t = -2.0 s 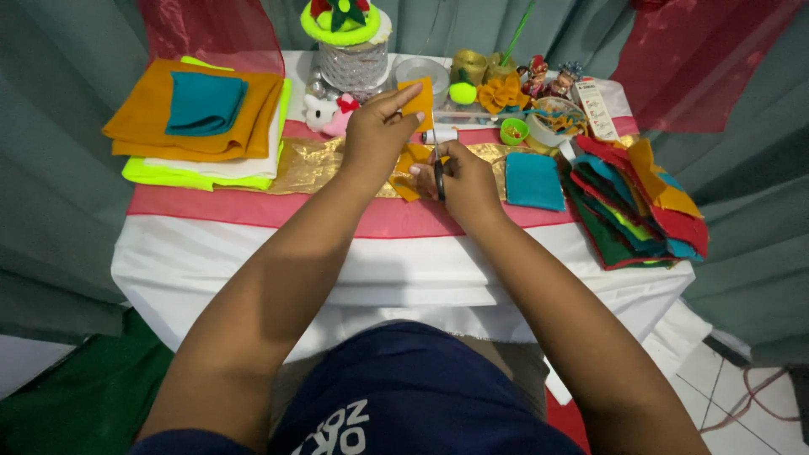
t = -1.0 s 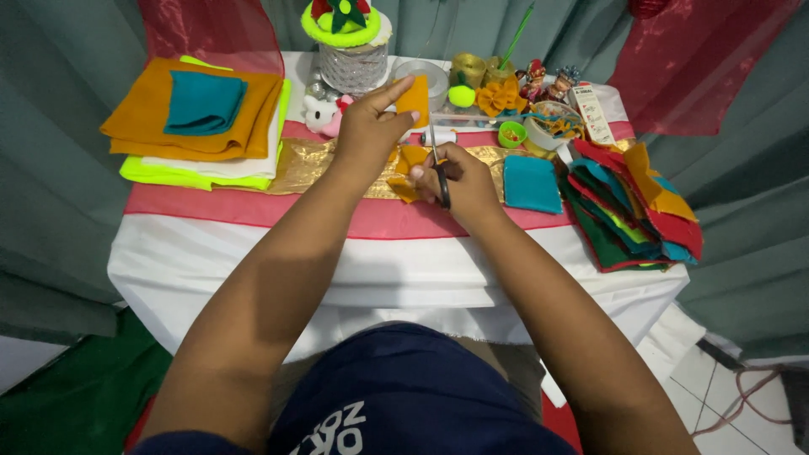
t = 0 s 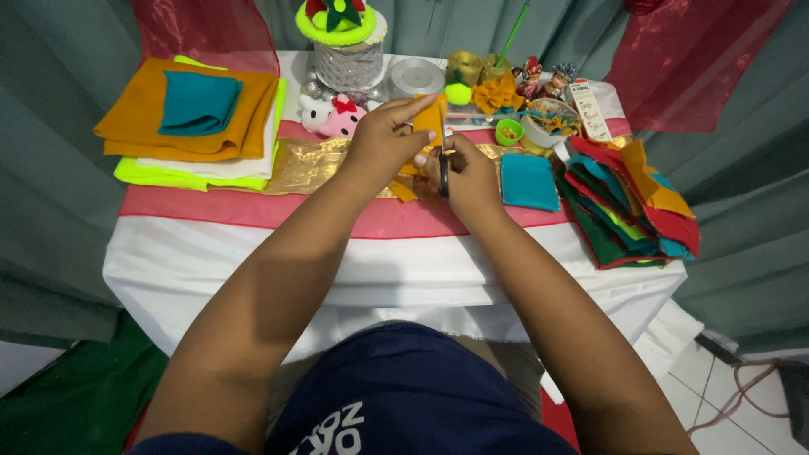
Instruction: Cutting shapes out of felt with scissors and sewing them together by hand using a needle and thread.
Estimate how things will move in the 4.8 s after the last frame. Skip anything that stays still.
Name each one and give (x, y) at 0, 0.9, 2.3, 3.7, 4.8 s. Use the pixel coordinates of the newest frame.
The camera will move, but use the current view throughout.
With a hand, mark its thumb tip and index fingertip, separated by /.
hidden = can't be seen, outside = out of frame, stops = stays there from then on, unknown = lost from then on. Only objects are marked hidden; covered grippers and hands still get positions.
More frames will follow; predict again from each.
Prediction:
black-handled scissors: (444, 154) (444, 152) (449, 152) (450, 159) (466, 150)
small orange felt piece: (429, 119) (431, 119) (412, 114) (404, 137) (424, 114)
left hand: (429, 138)/(430, 94) (432, 142)/(435, 95) (406, 112)/(381, 51) (408, 129)/(410, 101) (423, 124)/(436, 102)
right hand: (417, 157)/(429, 156) (424, 159)/(435, 149) (435, 159)/(444, 152) (438, 163)/(440, 145) (447, 149)/(458, 133)

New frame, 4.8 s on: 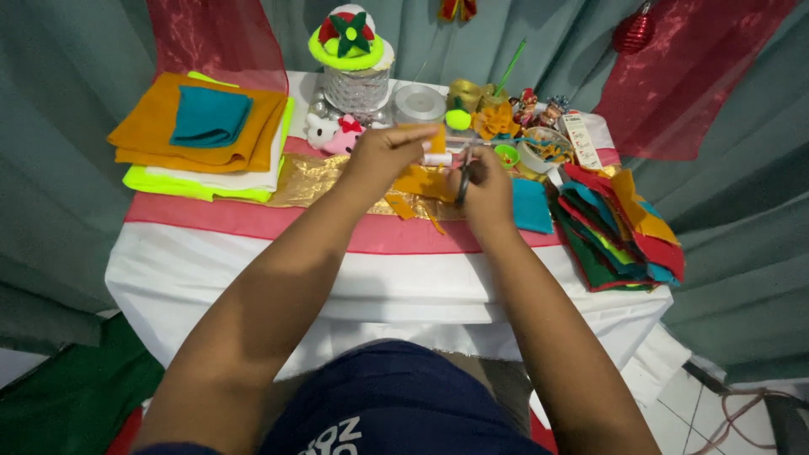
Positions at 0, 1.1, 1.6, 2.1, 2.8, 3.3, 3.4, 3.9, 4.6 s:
black-handled scissors: (465, 172) (440, 178) (440, 178) (444, 178) (444, 177) (478, 159) (477, 158) (483, 158) (450, 173)
small orange felt piece: (427, 136) (421, 136) (420, 135) (424, 142) (424, 143) (429, 159) (431, 166) (435, 159) (411, 149)
left hand: (426, 146)/(438, 126) (428, 141)/(424, 107) (427, 141)/(423, 107) (431, 149)/(426, 115) (432, 150)/(427, 115) (425, 160)/(428, 101) (427, 172)/(436, 108) (417, 127)/(419, 105) (416, 132)/(417, 124)
right hand: (447, 170)/(458, 156) (416, 184)/(429, 177) (418, 186)/(431, 179) (418, 181)/(432, 175) (420, 184)/(434, 177) (454, 164)/(472, 153) (456, 169)/(468, 155) (462, 165)/(475, 154) (426, 178)/(440, 173)

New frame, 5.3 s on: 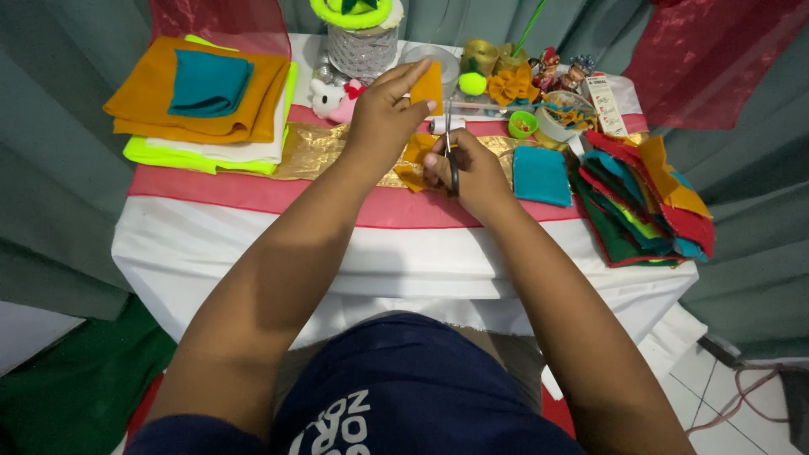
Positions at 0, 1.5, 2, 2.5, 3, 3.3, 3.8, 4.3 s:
black-handled scissors: (450, 153) (472, 142) (475, 132) (450, 155) stops
small orange felt piece: (427, 88) (439, 137) (435, 127) (424, 118) (420, 123) stops
left hand: (431, 102)/(430, 60) (436, 130)/(448, 86) (435, 125)/(442, 74) (420, 103)/(431, 52) (415, 111)/(427, 46) stops
right hand: (426, 156)/(435, 154) (448, 149)/(463, 132) (454, 146)/(467, 131) (424, 172)/(443, 156) (423, 174)/(445, 166) stops

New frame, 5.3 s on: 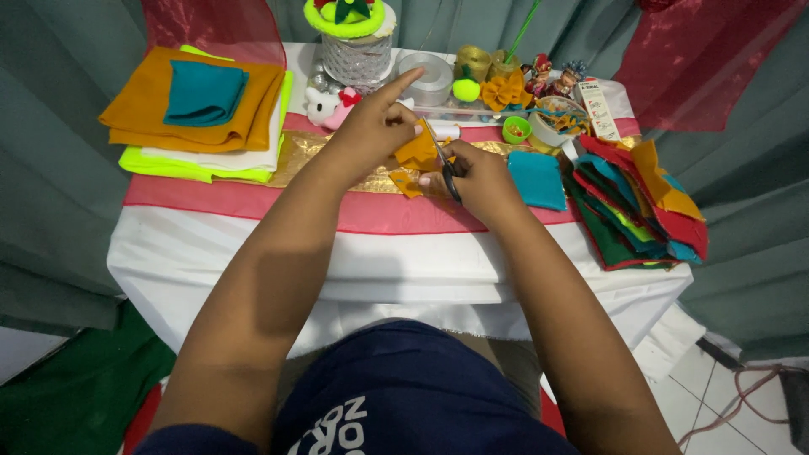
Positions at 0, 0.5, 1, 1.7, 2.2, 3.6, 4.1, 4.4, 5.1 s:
black-handled scissors: (444, 162) (468, 149) (483, 88) (494, 82) (471, 97) (437, 140) (427, 153) (425, 163) (483, 146)
small orange felt piece: (415, 143) (419, 134) (442, 127) (444, 114) (430, 104) (408, 96) (416, 101) (416, 110) (405, 110)
left hand: (417, 129)/(422, 68) (418, 120)/(420, 69) (431, 119)/(429, 68) (421, 117)/(428, 75) (420, 127)/(429, 79) (408, 110)/(418, 70) (401, 77)/(415, 79) (394, 86)/(413, 82) (404, 119)/(416, 76)
right hand: (418, 180)/(442, 174) (444, 153)/(456, 142) (452, 113)/(465, 94) (457, 107)/(472, 89) (446, 115)/(459, 97) (421, 157)/(433, 146) (418, 169)/(429, 153) (415, 179)/(427, 164) (462, 172)/(495, 132)

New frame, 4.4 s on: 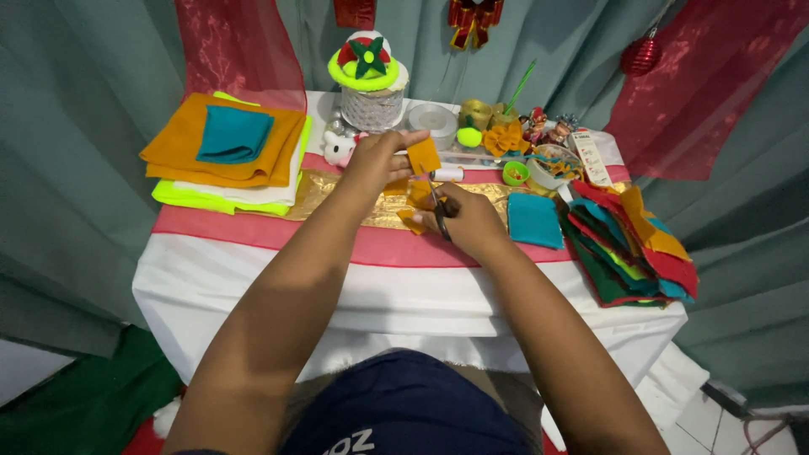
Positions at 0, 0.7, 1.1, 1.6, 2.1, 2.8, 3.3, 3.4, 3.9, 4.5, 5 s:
black-handled scissors: (437, 207) (475, 202) (468, 202) (458, 212) (451, 218) stops
small orange felt piece: (423, 157) (413, 157) (427, 171) (432, 169) (431, 174) (442, 162) (444, 138) (436, 138) (441, 130) stops
left hand: (404, 137)/(421, 132) (412, 164)/(424, 128) (424, 177)/(431, 146) (426, 166)/(431, 162) (422, 171)/(428, 166) (432, 160)/(433, 166) (431, 134)/(437, 137) (421, 134)/(431, 126) (437, 131)/(436, 123) (434, 135)/(437, 131) (433, 133)/(435, 135)
right hand: (421, 219)/(431, 205) (464, 214)/(494, 178) (470, 205)/(479, 204) (462, 195)/(469, 194) (435, 213)/(437, 207) (455, 204)/(457, 199) (468, 119)/(453, 130) (463, 119)/(446, 125) (441, 133)/(443, 140) (447, 136)/(449, 141) (441, 136)/(443, 136)

